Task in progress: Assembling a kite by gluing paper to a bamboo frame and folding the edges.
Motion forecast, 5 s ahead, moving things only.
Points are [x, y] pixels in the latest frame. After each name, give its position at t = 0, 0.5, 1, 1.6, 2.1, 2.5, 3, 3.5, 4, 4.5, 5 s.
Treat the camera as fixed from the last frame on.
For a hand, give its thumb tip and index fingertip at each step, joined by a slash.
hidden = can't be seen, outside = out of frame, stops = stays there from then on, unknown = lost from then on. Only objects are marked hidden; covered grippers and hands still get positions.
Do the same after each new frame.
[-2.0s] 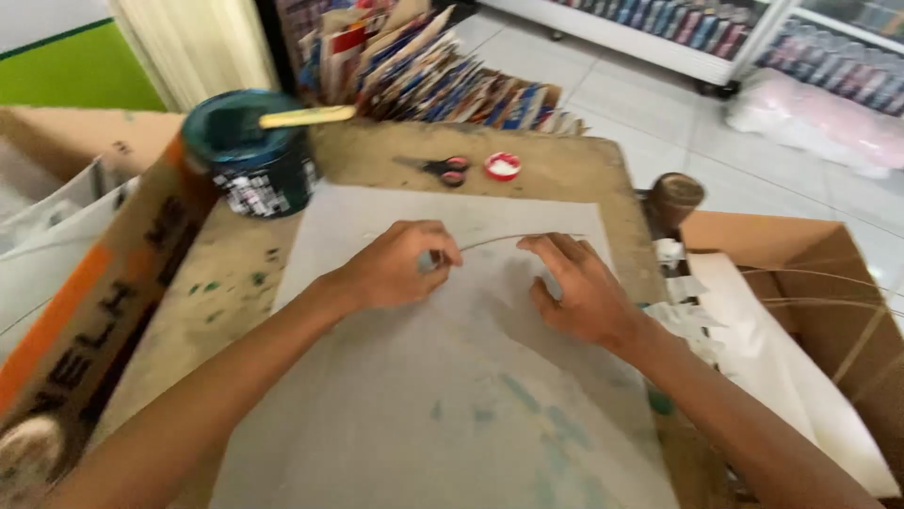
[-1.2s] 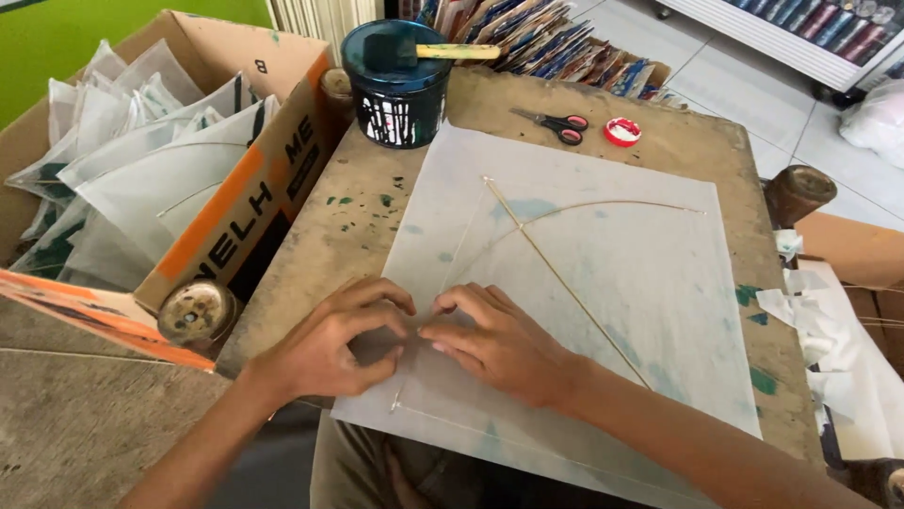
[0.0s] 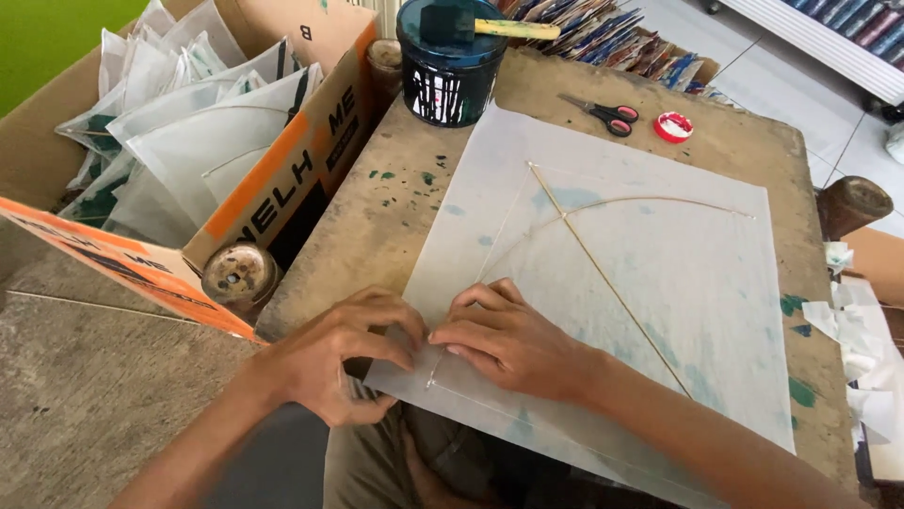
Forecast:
left hand: [400, 398]/[410, 378] [397, 378]/[406, 385] [398, 381]/[401, 386] [392, 379]/[397, 388] [392, 379]/[396, 391] [392, 385]/[393, 392] [395, 385]/[399, 394] [396, 412]/[419, 393] [394, 408]/[428, 399] [391, 408]/[425, 401] [385, 410]/[416, 403]
right hand: [448, 348]/[435, 342] [449, 341]/[431, 344] [448, 343]/[436, 338] [448, 342]/[436, 336] [455, 344]/[436, 338] [471, 358]/[438, 349] [477, 374]/[437, 353] [478, 378]/[436, 354] [479, 387]/[437, 361] [476, 400]/[433, 378] [475, 412]/[427, 385]

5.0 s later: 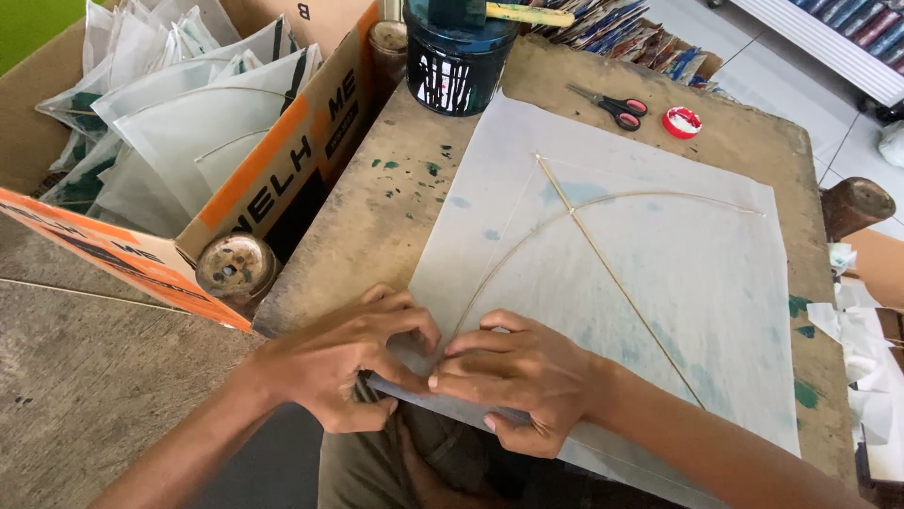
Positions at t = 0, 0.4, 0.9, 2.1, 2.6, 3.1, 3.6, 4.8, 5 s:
left hand: [392, 412]/[423, 404] [386, 406]/[426, 404] [379, 408]/[424, 406] [377, 410]/[430, 399] [373, 416]/[444, 394] [443, 266]/[483, 270] [515, 168]/[528, 158] stops
right hand: [485, 415]/[437, 387] [490, 414]/[437, 391] [497, 414]/[437, 416] [488, 402]/[443, 367] [497, 372]/[463, 332] [577, 203]/[570, 159] [566, 181]/[557, 139] [557, 179]/[536, 132] [555, 178]/[533, 135]

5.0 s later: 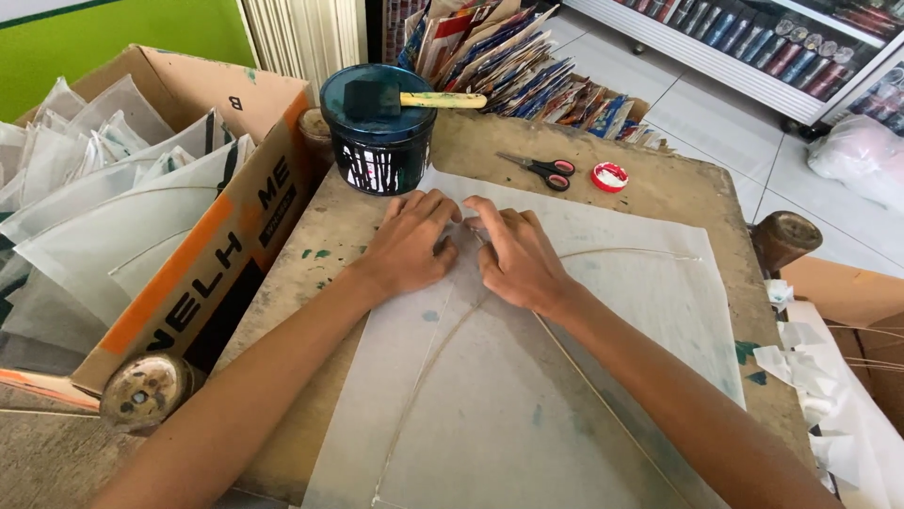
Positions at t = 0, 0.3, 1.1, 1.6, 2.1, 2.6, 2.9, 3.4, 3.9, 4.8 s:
bamboo kite frame with string: [545, 328] [546, 329] [548, 328] [547, 328] [549, 329] [544, 329] [544, 329] [543, 340] [529, 338] [529, 339]
left hand: [449, 245]/[457, 226] [450, 245]/[458, 228] [453, 248]/[462, 237] [450, 250]/[464, 233] [449, 247]/[462, 237] [444, 241]/[466, 226] [536, 255]/[551, 246] [641, 272]/[647, 257] [653, 279]/[651, 258] [659, 282]/[654, 261]
right hand: [490, 248]/[462, 208] [491, 253]/[463, 204] [508, 249]/[494, 188] [506, 253]/[480, 225] [504, 262]/[478, 218] [558, 229]/[562, 190] [701, 234]/[742, 210] [728, 237]/[743, 235] [699, 258]/[728, 233] [693, 263]/[728, 236]

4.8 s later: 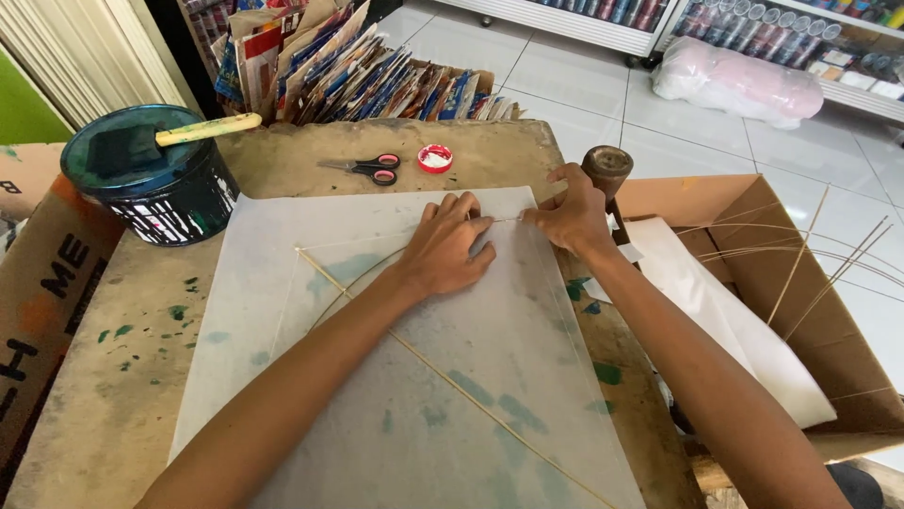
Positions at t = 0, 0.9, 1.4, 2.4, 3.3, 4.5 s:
translucent white kite paper sheet: [395, 344] [400, 342] [397, 341] [397, 341] [403, 341] [445, 323]
bamboo kite frame with string: [394, 338] [402, 337] [400, 336] [397, 336] [402, 335] [424, 332]
left hand: [492, 245]/[489, 226] [491, 245]/[490, 222] [490, 243]/[491, 222] [491, 245]/[497, 221] [493, 215]/[502, 194] [562, 144]/[560, 140]
right hand: [525, 217]/[549, 183] [525, 196]/[543, 167] [526, 206]/[545, 164] [534, 204]/[548, 173] [542, 185]/[547, 161] [572, 158]/[578, 122]

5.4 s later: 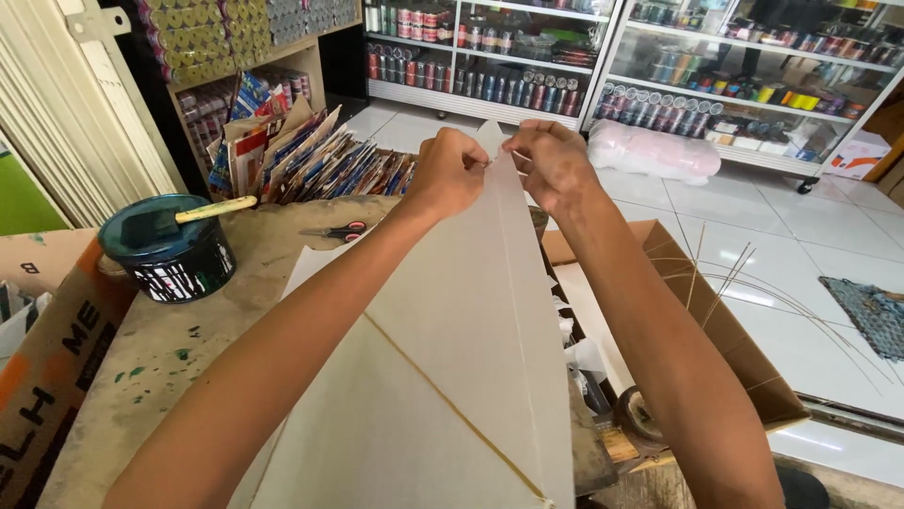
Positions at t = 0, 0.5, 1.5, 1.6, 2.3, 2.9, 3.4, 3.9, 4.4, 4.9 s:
translucent white kite paper sheet: [431, 353] [414, 331] [345, 259] [348, 270] [380, 371] [383, 384] [385, 383] [369, 372] [371, 372] [362, 376]
bamboo kite frame with string: [410, 359] [410, 341] [351, 315] [363, 314] [363, 382] [373, 381] [378, 383] [361, 374] [360, 376] [354, 378]
left hand: [477, 170]/[488, 166] [471, 85]/[487, 104] outside [284, 13]/[289, 11] [238, 255]/[227, 259] [250, 279]/[243, 285] [227, 297]/[226, 298] [312, 302]/[309, 276] [399, 350]/[407, 319] [386, 353]/[396, 322]
right hand: [506, 148]/[520, 124] [511, 68]/[539, 32] unknown

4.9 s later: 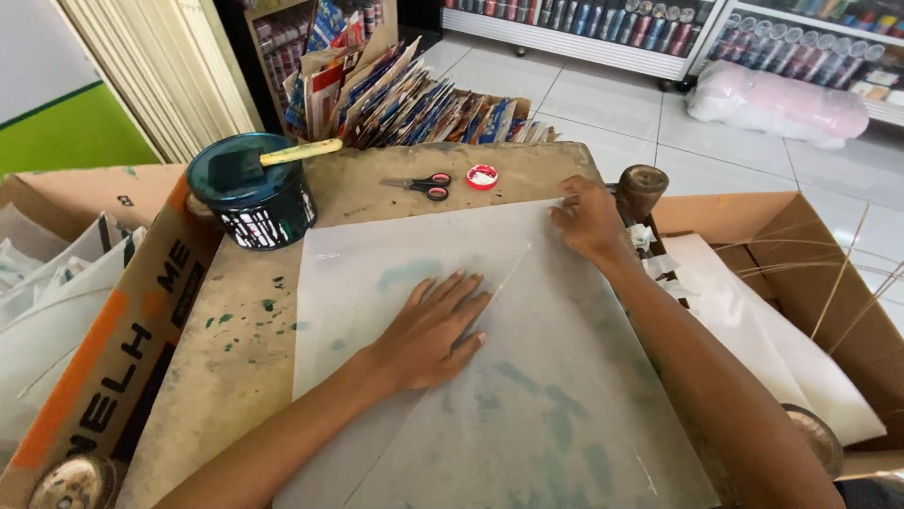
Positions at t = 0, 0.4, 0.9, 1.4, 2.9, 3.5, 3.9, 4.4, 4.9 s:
left hand: [483, 333]/[491, 296] [484, 337]/[491, 297] [506, 359]/[511, 297] [529, 320]/[515, 269] [485, 383]/[497, 318] [452, 438]/[456, 355] [510, 370]/[502, 311] [551, 318]/[534, 281] [549, 330]/[534, 279]
right hand: [551, 210]/[559, 189] [559, 204]/[564, 185] [508, 229]/[525, 197] [500, 239]/[512, 203] [498, 222]/[509, 201] [499, 227]/[509, 199] [500, 224]/[508, 201] [514, 204]/[523, 186] [515, 208]/[524, 185]

